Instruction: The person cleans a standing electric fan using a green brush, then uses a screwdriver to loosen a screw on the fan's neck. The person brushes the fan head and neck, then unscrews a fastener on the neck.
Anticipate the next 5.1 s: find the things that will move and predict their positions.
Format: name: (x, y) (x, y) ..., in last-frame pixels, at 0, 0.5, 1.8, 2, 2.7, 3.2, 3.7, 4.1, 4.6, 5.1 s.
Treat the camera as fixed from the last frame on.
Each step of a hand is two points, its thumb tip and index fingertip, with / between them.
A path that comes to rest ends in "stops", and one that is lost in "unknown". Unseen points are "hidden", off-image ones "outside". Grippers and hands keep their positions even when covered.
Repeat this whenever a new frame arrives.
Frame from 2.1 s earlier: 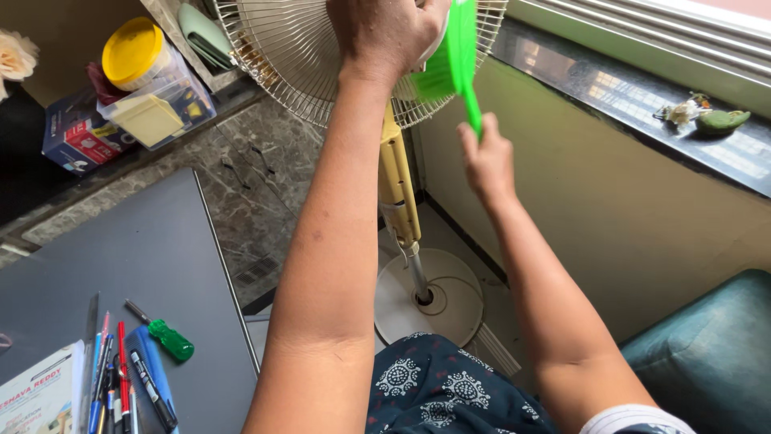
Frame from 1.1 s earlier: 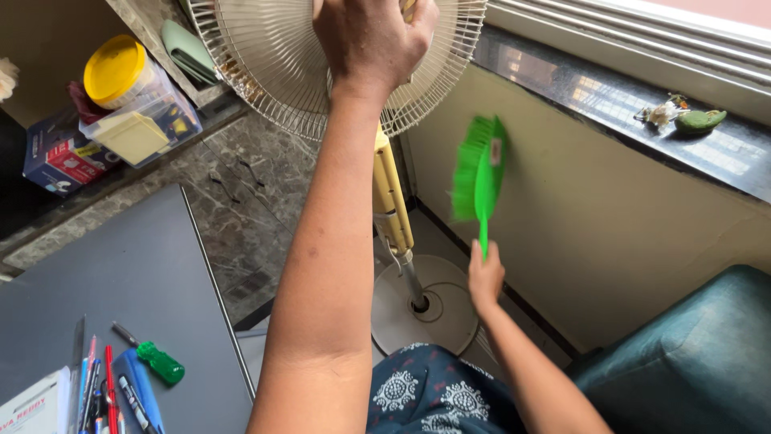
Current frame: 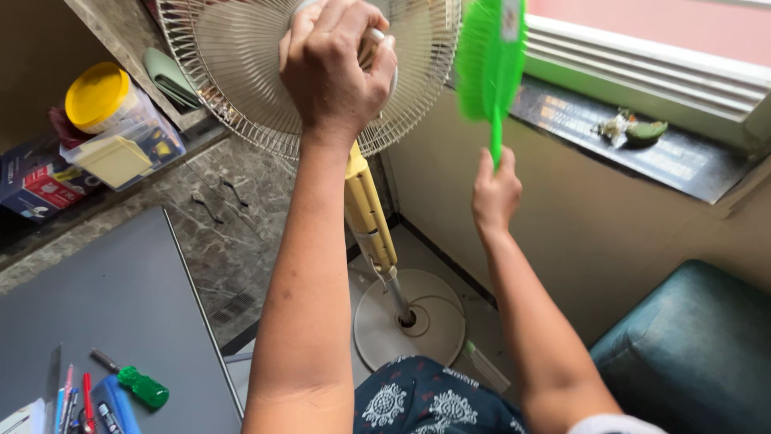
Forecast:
green cleaning brush: (496, 82) (527, 83) (530, 105) stops
green-handled screwdriver: (131, 379) (131, 379) (131, 379) (131, 379) (167, 389) (256, 328) (320, 284) (286, 247) (215, 221) (236, 231)
cream and yellow standing fan: (357, 164) (354, 161) (343, 163) (340, 173) (365, 163) (365, 163) (353, 148) (360, 155) (372, 176) (374, 163)
left hand: (388, 33)/(376, 25) (385, 32)/(378, 24) (370, 60)/(360, 23) (341, 124)/(338, 68) (164, 380)/(140, 380) (196, 327)/(185, 300) (315, 295)/(304, 288) (284, 255)/(272, 252) (222, 227)/(210, 222) (238, 237)/(239, 242)
right hand: (485, 148)/(493, 147) (537, 117)/(554, 107) (350, 170)/(373, 99) (317, 178)/(333, 137) (218, 317)/(220, 302) (369, 170)/(400, 137) (335, 148)/(365, 121) (343, 156)/(358, 122) (355, 179)/(354, 144) (355, 158)/(358, 133)

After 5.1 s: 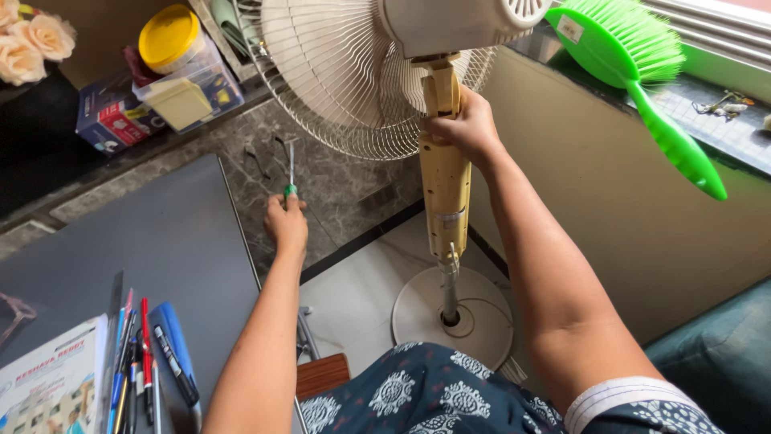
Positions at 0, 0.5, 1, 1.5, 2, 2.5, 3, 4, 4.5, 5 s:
green-handled screwdriver: (290, 187) (371, 195) (366, 190) (393, 197) (398, 188) (400, 192) (398, 177) (390, 198) (392, 190) (395, 173)
cream and yellow standing fan: (443, 130) (425, 129) (427, 126) (431, 133) stops
left hand: (294, 193)/(293, 198) (367, 200)/(370, 209) (359, 191)/(365, 202) (387, 196)/(400, 198) (408, 206)/(400, 185) (409, 191)/(414, 192) (397, 208)/(388, 179) (389, 177)/(411, 188) (402, 218)/(402, 190) (396, 206)/(386, 175)
right hand: (425, 123)/(431, 97) (409, 126)/(417, 92) (406, 115)/(430, 104) (438, 99)/(434, 98) (449, 96)/(434, 101) (446, 95)/(439, 114) (442, 97)/(440, 114) (412, 177)/(403, 152) (408, 160)/(401, 148) (428, 113)/(448, 101)

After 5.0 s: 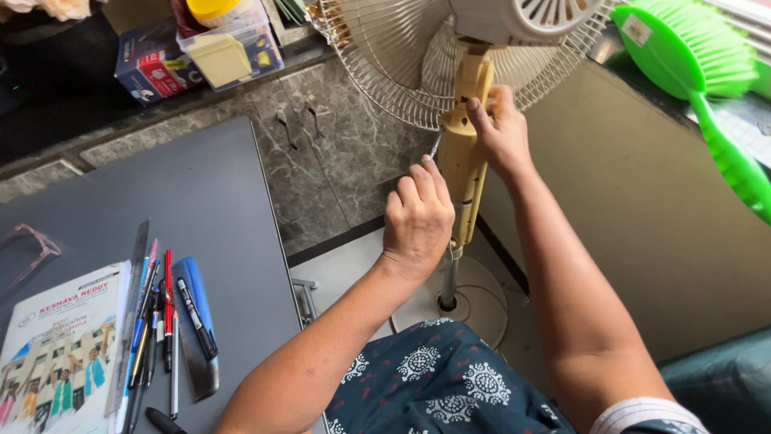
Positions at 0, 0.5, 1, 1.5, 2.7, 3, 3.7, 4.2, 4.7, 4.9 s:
green-handled screwdriver: (431, 156) (426, 176) (413, 156) (414, 165) (419, 159) (416, 160) (421, 161) (418, 156) stops
left hand: (426, 190)/(420, 158) (442, 191)/(422, 184) (399, 172)/(398, 150) (408, 176)/(402, 163) (410, 175)/(404, 161) (421, 170)/(401, 173) (433, 173)/(410, 173) (427, 170)/(407, 167) (414, 170)/(400, 173) (420, 169)/(399, 170)
right hand: (467, 102)/(487, 92) (455, 107)/(466, 97) stops

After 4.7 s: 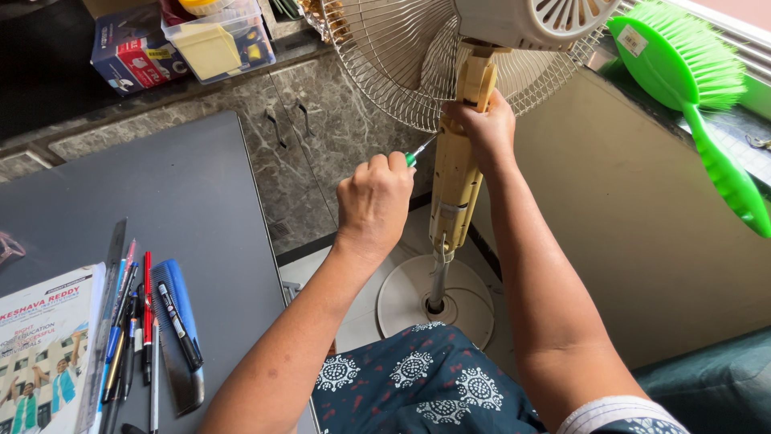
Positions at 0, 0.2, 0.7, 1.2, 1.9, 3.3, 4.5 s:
left hand: (410, 170)/(396, 173) (417, 169)/(395, 169) (408, 171)/(397, 168) (403, 168)/(395, 161) (404, 169)/(386, 159) (410, 173)/(401, 165) (413, 180)/(398, 172)

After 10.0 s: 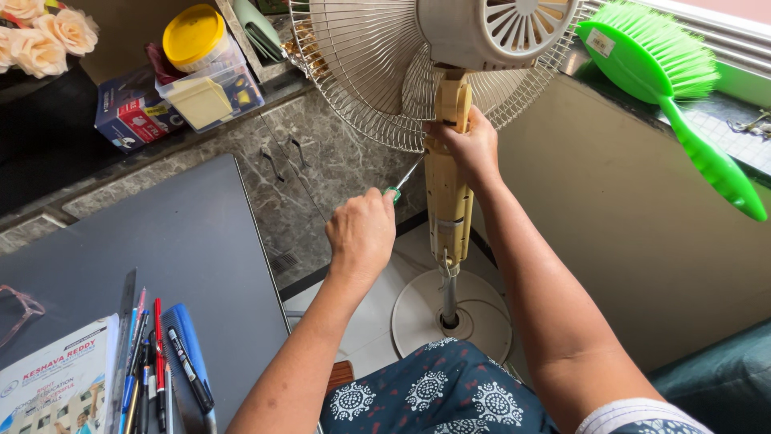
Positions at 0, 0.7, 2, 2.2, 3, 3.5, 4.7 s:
green-handled screwdriver: (393, 193) (399, 199) (412, 203) (411, 203) (402, 191) (409, 192) (403, 197)
left hand: (394, 191)/(378, 208) (405, 211)/(382, 203) (407, 204)/(416, 198) (410, 208)/(408, 189) (407, 196)/(396, 193) (418, 200)/(402, 188) (405, 205)/(398, 194)

